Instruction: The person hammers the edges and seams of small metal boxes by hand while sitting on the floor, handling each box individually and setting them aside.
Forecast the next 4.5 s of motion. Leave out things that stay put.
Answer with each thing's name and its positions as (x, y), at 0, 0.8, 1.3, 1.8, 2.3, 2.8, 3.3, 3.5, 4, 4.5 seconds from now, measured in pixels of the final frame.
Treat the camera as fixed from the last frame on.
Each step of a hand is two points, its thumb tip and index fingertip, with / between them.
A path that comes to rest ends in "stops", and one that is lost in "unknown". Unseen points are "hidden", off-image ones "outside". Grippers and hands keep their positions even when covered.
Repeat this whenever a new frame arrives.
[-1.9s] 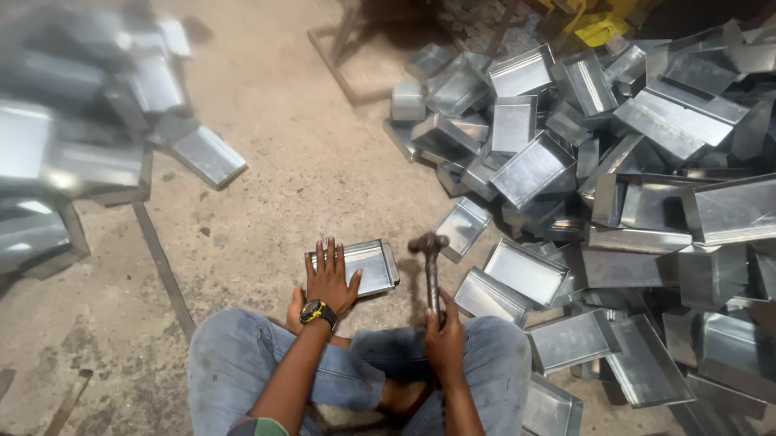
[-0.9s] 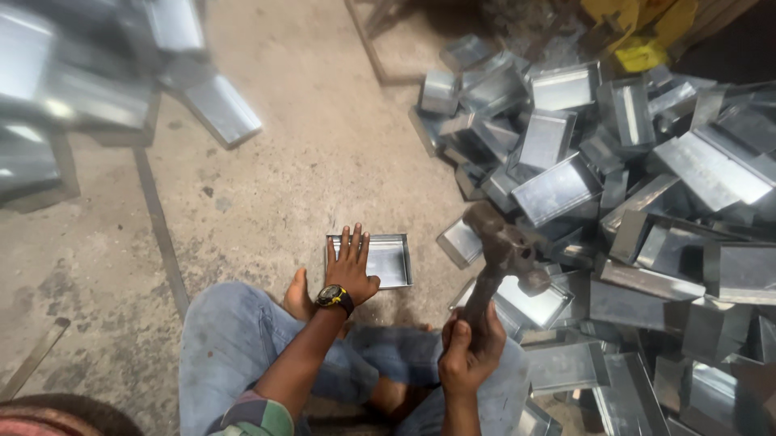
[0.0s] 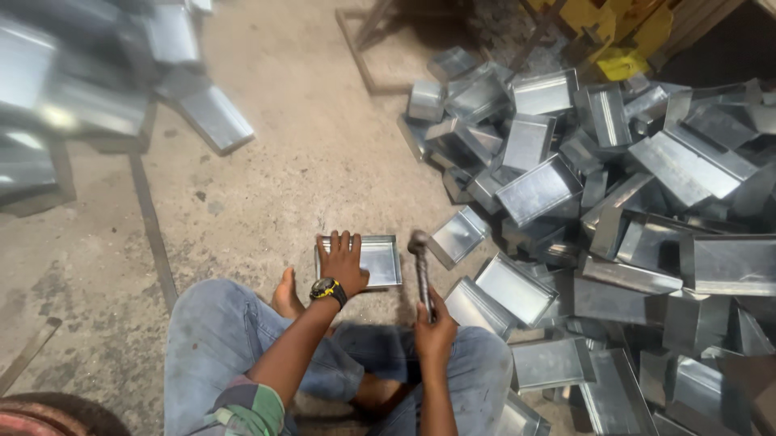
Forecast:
ball-peen hammer: (422, 269) (458, 272) (451, 272) (422, 264) (439, 265) (424, 267) (431, 280) (497, 291) (413, 275) (447, 248)
small sheet-metal box: (359, 260) (361, 241) (358, 254) (359, 265) (361, 257) (360, 256) (360, 261) (365, 258) (370, 257) (387, 261)
left hand: (363, 266)/(354, 233) (369, 250)/(352, 214) (372, 268)/(357, 237) (370, 275)/(354, 252) (356, 257)/(362, 244) (367, 269)/(360, 250) (365, 269)/(363, 249) (333, 262)/(319, 235) (342, 273)/(330, 249) (342, 267)/(332, 251)
right hand: (420, 301)/(431, 285) (444, 319)/(462, 295) (440, 319)/(457, 298) (417, 296)/(429, 275) (436, 307)/(446, 286) (423, 311)/(433, 287) (429, 321)/(437, 302) (476, 340)/(496, 318) (403, 311)/(417, 289) (416, 304)/(432, 273)

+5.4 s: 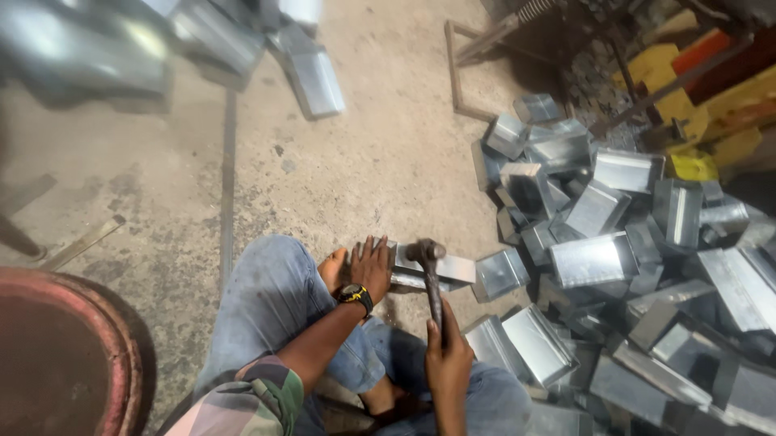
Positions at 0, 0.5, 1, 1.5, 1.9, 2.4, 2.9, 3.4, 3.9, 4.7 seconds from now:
ball-peen hammer: (432, 281) (457, 297) (481, 301) (563, 339) (501, 310) (492, 308) (485, 314) (523, 338) (540, 320) (439, 292)
small sheet-metal box: (434, 269) (417, 262) (421, 256) (412, 257) (413, 257) (415, 260) (417, 260) (438, 262) stops
left hand: (389, 268)/(384, 236) (380, 259)/(373, 236) (449, 270)/(446, 247) (426, 272)/(429, 257) (427, 264)/(430, 254) (428, 264)/(431, 255) (418, 267)/(431, 235) (396, 270)/(393, 243) (398, 276)/(393, 246) (393, 266)/(392, 248)
right hand: (430, 316)/(443, 293) (447, 334)/(465, 317) (469, 332)/(483, 320) (523, 369)/(550, 353) (485, 354)/(503, 336) (476, 342)/(493, 323) (473, 345)/(489, 332) (501, 348)/(508, 335) (525, 309)/(534, 310) (433, 314)/(445, 301)

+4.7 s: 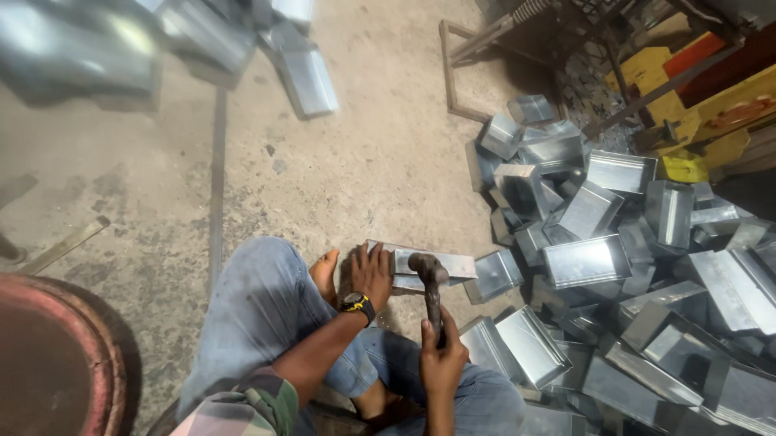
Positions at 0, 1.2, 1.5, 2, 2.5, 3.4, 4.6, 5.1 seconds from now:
ball-peen hammer: (432, 294) (476, 323) (453, 327) (428, 337) (424, 341) (423, 341) (481, 310) (462, 301)
small sheet-metal box: (434, 268) outside hidden hidden hidden hidden hidden hidden
small sheet-metal box: (493, 275) (493, 275) (493, 275) (493, 275) (494, 283) (402, 269) (412, 255) (404, 282)
left hand: (386, 267)/(385, 249) (344, 78)/(337, 80) (380, 235)/(362, 224) (384, 252)/(377, 235) (466, 300)/(469, 294) (448, 290)/(434, 281) (413, 262)/(413, 222) (404, 289)/(408, 252)
right hand: (425, 317)/(437, 303) (462, 323)/(463, 325) (444, 324)/(440, 326) (415, 330)/(413, 338) (414, 345)/(415, 340) (421, 326)/(417, 331) (470, 329)/(476, 322) (458, 314)/(468, 307)

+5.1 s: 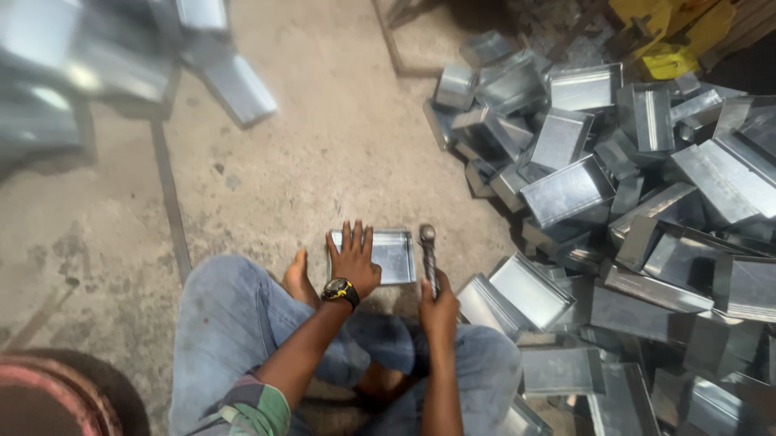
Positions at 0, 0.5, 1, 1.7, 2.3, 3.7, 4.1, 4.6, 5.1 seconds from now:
ball-peen hammer: (429, 260) (448, 269) (433, 261) (441, 269) (542, 304) (440, 268) (463, 305) (388, 273) (501, 248)
small sheet-metal box: (373, 257) (392, 257) (376, 230) (376, 260) (374, 248) (372, 245) (401, 253) (407, 258) (380, 245)
left hand: (373, 264)/(368, 227) (382, 267)/(378, 228) (384, 248)/(370, 204) (374, 261)/(374, 232) (381, 263)/(374, 240) (340, 246)/(335, 219) (362, 263)/(355, 250) (366, 263)/(359, 251) (377, 236)/(379, 227)
right hand: (427, 275)/(437, 265) (443, 288)/(448, 278) (438, 281)/(445, 267) (436, 275)/(443, 266) (504, 324)/(511, 292) (437, 289)/(439, 272) (426, 320)/(436, 283) (387, 301)/(398, 282) (476, 288)/(508, 256)

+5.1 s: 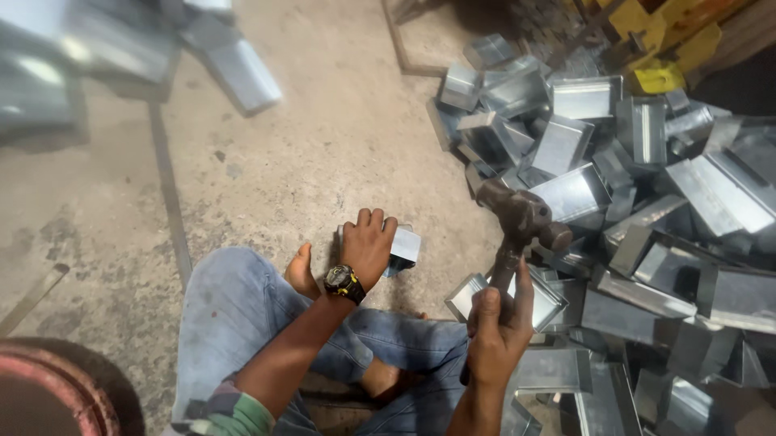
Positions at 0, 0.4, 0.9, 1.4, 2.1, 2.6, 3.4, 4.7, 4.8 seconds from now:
ball-peen hammer: (509, 254) (457, 267) (424, 269) (413, 265) (472, 278) (463, 283) (370, 258) (437, 298) (429, 304)
left hand: (383, 237)/(385, 228) (370, 237)/(376, 217) (360, 254)/(359, 236) (361, 253)/(358, 235) (351, 246)/(348, 214) (349, 257)/(344, 241) (363, 258)/(348, 239) (354, 239)/(340, 235) (351, 248)/(338, 244)
right hand: (484, 292)/(515, 263) (449, 302)/(463, 283) (420, 296)/(433, 273) (413, 294)/(429, 267) (461, 304)/(476, 288) (448, 304)/(462, 291) (369, 289)/(382, 257) (430, 302)/(441, 293) (421, 311)/(433, 300)

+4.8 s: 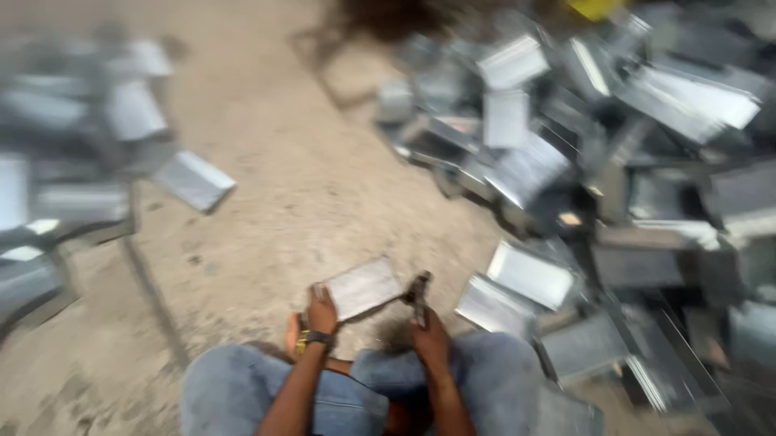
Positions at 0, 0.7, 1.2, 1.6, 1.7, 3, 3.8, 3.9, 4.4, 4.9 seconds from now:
ball-peen hammer: (420, 305) (390, 309) (401, 322) (409, 318) (406, 315) (431, 275) (432, 270) (431, 265) (445, 269) (436, 267)
small sheet-metal box: (495, 308) (487, 318) (461, 300) (381, 278) (370, 283) (357, 261) (364, 279) (363, 274) (353, 252) (351, 266)
left hand: (326, 279)/(316, 278) (448, 330)/(446, 329) (441, 295)/(442, 288) (350, 302)/(351, 298) (341, 313)/(341, 306) (374, 273)/(348, 235) (341, 263)/(331, 252) (349, 279)/(337, 258) (380, 250)/(357, 221) (381, 269)/(357, 234)
right hand: (413, 315)/(424, 300) (380, 339)/(391, 332) (386, 333)/(401, 316) (396, 324)/(408, 311) (399, 320)/(409, 310) (432, 302)/(440, 276) (433, 289)/(441, 272) (430, 287)/(438, 269) (439, 303)/(452, 273) (435, 301)/(447, 275)

